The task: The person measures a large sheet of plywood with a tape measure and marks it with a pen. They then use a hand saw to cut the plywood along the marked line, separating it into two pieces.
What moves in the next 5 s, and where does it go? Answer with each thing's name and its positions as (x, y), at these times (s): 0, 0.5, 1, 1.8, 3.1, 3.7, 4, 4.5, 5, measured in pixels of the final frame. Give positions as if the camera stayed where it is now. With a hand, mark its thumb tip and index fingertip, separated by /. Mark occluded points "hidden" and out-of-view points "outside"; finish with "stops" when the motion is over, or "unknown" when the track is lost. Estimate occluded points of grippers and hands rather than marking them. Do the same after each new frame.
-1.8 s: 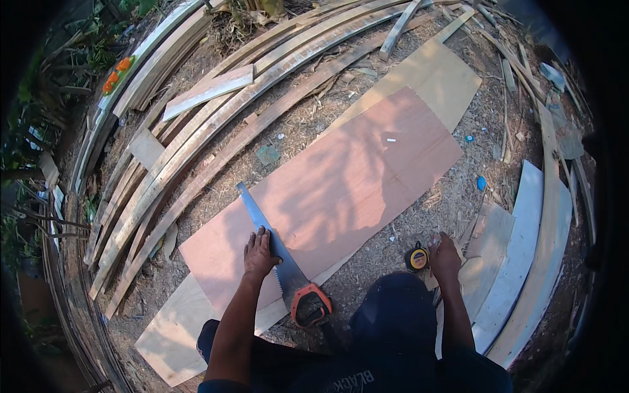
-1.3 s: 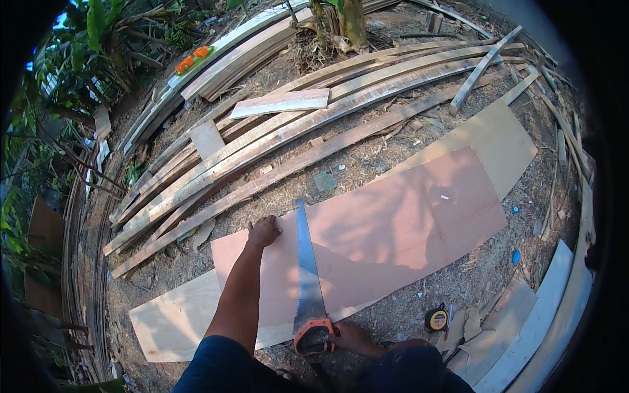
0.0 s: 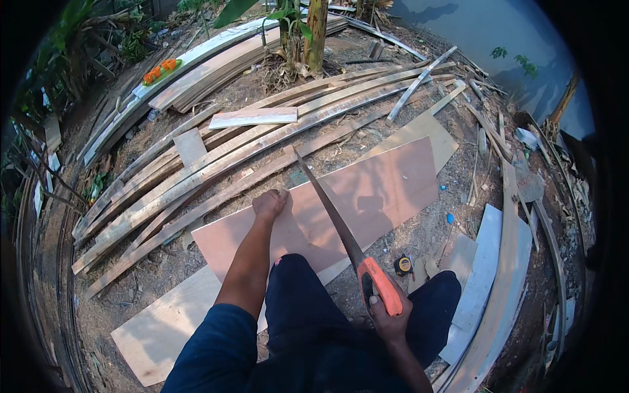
hand saw with orange handle: (354, 251) (333, 245) (332, 256) (314, 224) (306, 218) (298, 213) (339, 260) stops
large reddish plywood sheet: (329, 211) (330, 211) (328, 209) (333, 206) (310, 196) (307, 193) stops
left hand: (288, 190)/(277, 198) (291, 190)/(274, 199) (291, 188)/(275, 197) (289, 189)/(274, 201) (266, 187)/(254, 196) (262, 183)/(252, 192) stops
right hand: (372, 299)/(384, 273) (348, 282)/(355, 259) (344, 293)/(353, 272) (327, 260)/(337, 237) (339, 264)/(337, 243) (324, 255)/(325, 232) (359, 295)/(364, 270) stops

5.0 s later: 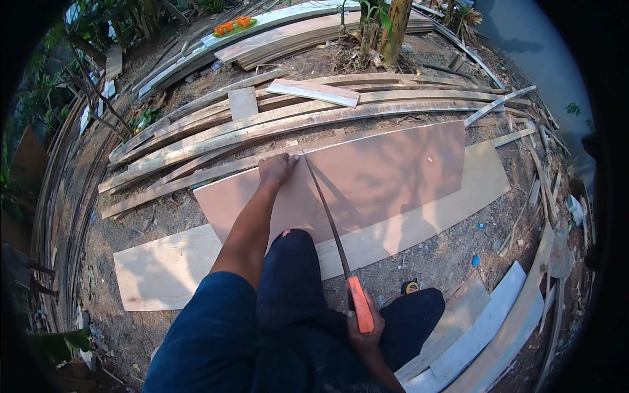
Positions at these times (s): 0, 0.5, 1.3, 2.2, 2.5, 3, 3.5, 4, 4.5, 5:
hand saw with orange handle: (343, 257) (338, 248) (327, 210) (323, 191) (344, 263) (343, 257) (339, 252) (338, 252) (336, 241) (337, 257)
right hand: (346, 304)/(362, 280) (344, 289)/(355, 266) (336, 256)/(344, 233) (334, 229)/(338, 209) (354, 304)/(361, 281) (352, 298)/(360, 275) (348, 291)/(356, 268) (348, 291)/(352, 268) (343, 274)/(351, 253) (343, 294)/(354, 271)

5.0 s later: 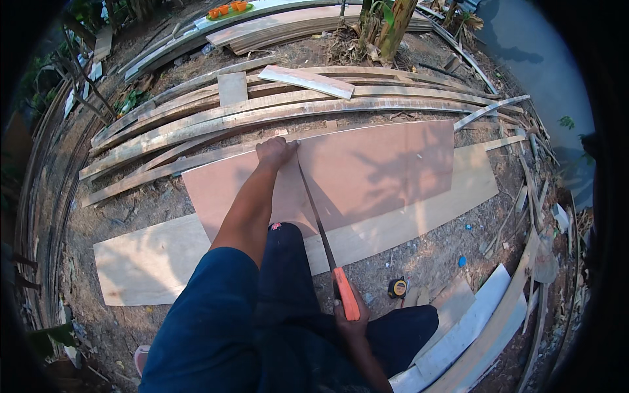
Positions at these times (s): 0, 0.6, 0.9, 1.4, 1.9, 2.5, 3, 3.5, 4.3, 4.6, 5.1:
hand saw with orange handle: (329, 255) (334, 270) (324, 225) (323, 231) (326, 239) (335, 275) (336, 275) (334, 269) (329, 258) (319, 222) (319, 223)
right hand: (335, 294)/(347, 271) (339, 311)/(352, 289) (330, 268)/(340, 246) (328, 271)/(339, 250) (334, 280)/(342, 259) (339, 314)/(353, 292) (340, 312)/(353, 290) (337, 303)/(349, 280) (334, 298)/(346, 277) (323, 257)/(332, 240) (323, 258)/(332, 240)

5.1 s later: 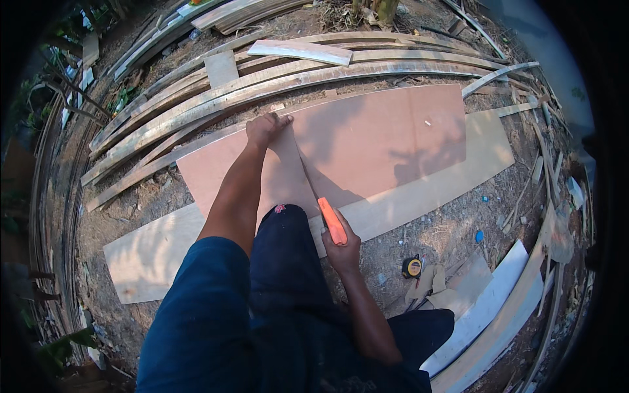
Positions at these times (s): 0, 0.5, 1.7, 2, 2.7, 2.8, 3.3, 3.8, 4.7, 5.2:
hand saw with orange handle: (321, 202) (321, 205) (323, 212) (338, 256) (330, 229) (339, 262) (323, 231) (313, 205) (328, 255) (333, 262)
large reddish plywood sheet: (330, 151) (332, 151) (331, 152) (326, 153) (327, 155) (328, 154) (341, 151) (357, 129) (331, 130) (322, 132)
left hand: (293, 118)/(275, 121) (292, 118)/(276, 117) (298, 123)/(278, 118) (300, 125)/(279, 121) (301, 124)/(282, 121) (301, 125)/(281, 120) (300, 128)/(278, 120) (295, 109)/(272, 106) (281, 108)/(260, 107) (283, 108)/(262, 104)
right hand: (328, 241)/(338, 221) (325, 241)/(336, 220) (328, 252)/(338, 232) (343, 289)/(354, 269) (338, 268)/(346, 249) (343, 298)/(353, 278) (324, 262)/(334, 244) (314, 253)/(326, 239) (330, 294)/(338, 293) (334, 294)/(338, 290)

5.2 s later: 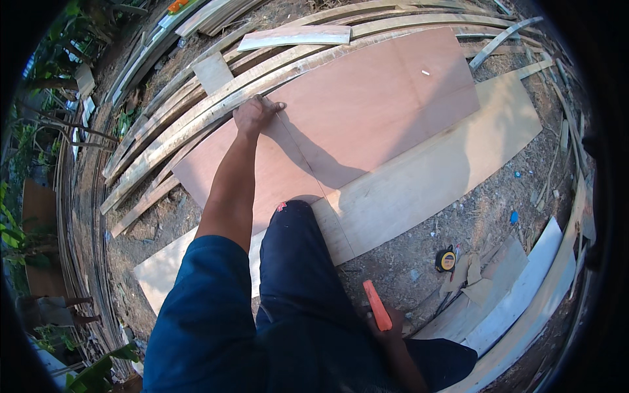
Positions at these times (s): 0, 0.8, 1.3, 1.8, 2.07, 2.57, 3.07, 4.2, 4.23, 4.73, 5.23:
hand saw with orange handle: (360, 269) (342, 235) (353, 255) (357, 258) (340, 227) (340, 228) (337, 233) (340, 250) (336, 242) (333, 231) (329, 196)
large reddish plywood sheet: (332, 123) (329, 116) (327, 118) (326, 119) (322, 120) (318, 120) (311, 121) (311, 127) (309, 126) (324, 122) (327, 81)
left hand: (284, 104)/(261, 104) (282, 104)/(257, 104) (275, 105)/(254, 106) (273, 105)/(249, 105) (269, 106)/(245, 101) (272, 107)/(245, 102) (272, 106)/(246, 101) (277, 108)/(247, 103) (276, 109)/(245, 103) (280, 110)/(248, 107) (284, 49)/(250, 43)
right hand: (361, 305)/(366, 299) (356, 284)/(362, 280) (363, 306)/(371, 303) (366, 311)/(375, 306) (350, 277)/(358, 271) (349, 277)/(356, 271) (348, 285)/(353, 277) (348, 293)/(352, 285) (343, 287)/(346, 279) (340, 274)/(347, 268) (336, 240)/(344, 235)

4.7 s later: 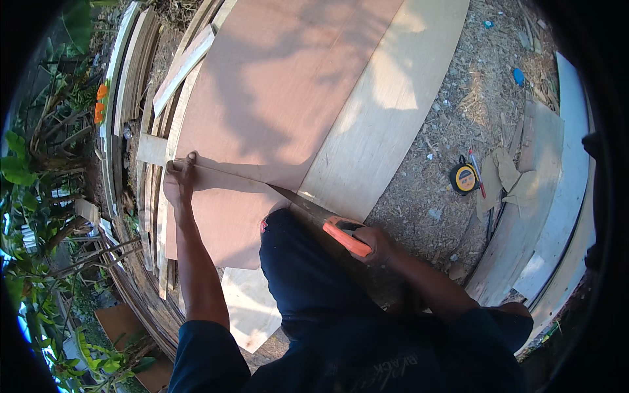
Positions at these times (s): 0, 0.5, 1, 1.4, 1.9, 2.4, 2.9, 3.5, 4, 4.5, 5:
hand saw with orange handle: (322, 216) (280, 198) (192, 130) (211, 135) (212, 131) (210, 124) (203, 128) (224, 132) (316, 76) (520, 139) (538, 189)
large reddish plywood sheet: (265, 113) (234, 82) (166, 76) (178, 90) (184, 90) (181, 91) (177, 88) (208, 28) stops
small reddish plywood piece: hidden hidden hidden hidden hidden hidden hidden (137, 167) (148, 182) (141, 244) (165, 286)
left hand: (196, 154)/(180, 166) (135, 131)/(119, 148) (106, 121)/(98, 135) (110, 115)/(106, 132) (112, 112)/(108, 128) (112, 115)/(108, 129) (110, 121)/(108, 136) (112, 123)/(109, 137) (155, 138)/(146, 145) (130, 293)/(129, 294) (136, 334)/(133, 328)
right hand: (352, 254)/(357, 244) (310, 236)/(318, 224) (216, 148)/(224, 138) (232, 153)/(235, 147) (232, 147)/(237, 143) (235, 138)/(237, 133) (229, 138)/(230, 135) (247, 148)/(251, 141) (350, 140)/(357, 129) (498, 196)/(501, 195) (515, 227)/(524, 218)

